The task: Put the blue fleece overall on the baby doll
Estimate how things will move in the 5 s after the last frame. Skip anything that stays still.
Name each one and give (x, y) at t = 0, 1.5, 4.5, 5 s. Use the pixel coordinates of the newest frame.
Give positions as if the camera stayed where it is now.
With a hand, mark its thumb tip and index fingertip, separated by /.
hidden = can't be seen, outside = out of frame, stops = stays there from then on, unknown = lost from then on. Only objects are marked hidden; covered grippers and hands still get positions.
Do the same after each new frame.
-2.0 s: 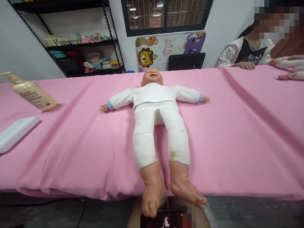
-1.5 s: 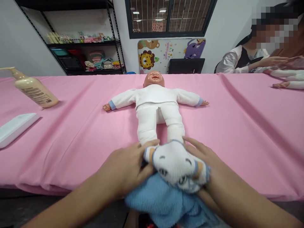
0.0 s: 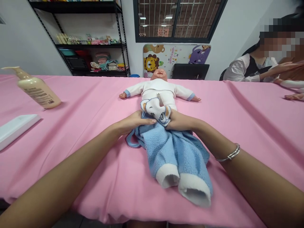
baby doll: (159, 90) (164, 87) (158, 94) (156, 98)
blue fleece overall: (169, 149) (158, 134) (165, 130) (162, 138)
left hand: (158, 120)/(158, 116) (147, 102)/(146, 112) (156, 114)/(155, 112) (155, 133)/(166, 127)
right hand: (166, 126)/(157, 120) (159, 117)/(153, 102) (168, 98)/(169, 94) (188, 88)/(177, 96)

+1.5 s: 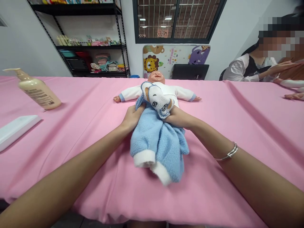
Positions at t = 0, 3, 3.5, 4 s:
baby doll: (164, 87) (158, 95) (156, 98) (154, 97)
blue fleece overall: (158, 134) (165, 129) (162, 138) (168, 144)
left hand: (146, 102)/(146, 112) (155, 114)/(155, 112) (155, 133)/(166, 127) (168, 129)/(178, 129)
right hand: (159, 117)/(153, 103) (167, 98)/(168, 94) (188, 88)/(176, 96) (159, 102)/(168, 83)

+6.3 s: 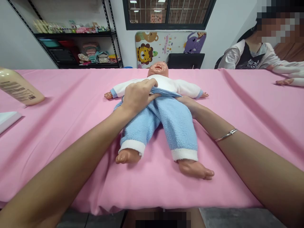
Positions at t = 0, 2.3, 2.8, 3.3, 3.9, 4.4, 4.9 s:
baby doll: (160, 92) (156, 101) (155, 103) (153, 105) (156, 109) (152, 104) (162, 106)
blue fleece overall: (159, 117) (162, 125) (162, 127) (162, 129) (161, 130) (160, 129) (166, 124)
left hand: (158, 94)/(156, 88) (129, 96)/(126, 92) unknown

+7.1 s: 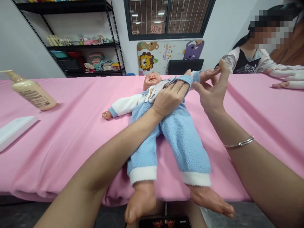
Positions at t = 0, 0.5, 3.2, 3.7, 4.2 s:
blue fleece overall: (169, 127) (168, 126) (160, 130) (160, 132) (163, 128)
left hand: (182, 89)/(190, 80) (179, 91)/(182, 89) (149, 95)/(142, 103) (144, 100)/(141, 102) (140, 108)/(135, 112)

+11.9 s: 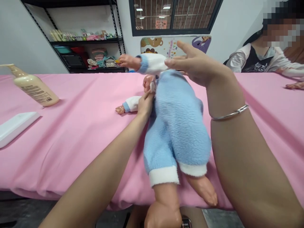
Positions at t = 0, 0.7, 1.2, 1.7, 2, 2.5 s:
baby doll: (170, 101) (159, 107) (159, 108) (160, 106) stops
blue fleece overall: (175, 124) (166, 130) (166, 131) (165, 127) stops
right hand: (163, 64)/(176, 44) (173, 83)/(175, 84) (195, 94)/(211, 95) (199, 98)/(221, 96) (198, 99)/(210, 86) (180, 95)/(175, 103)

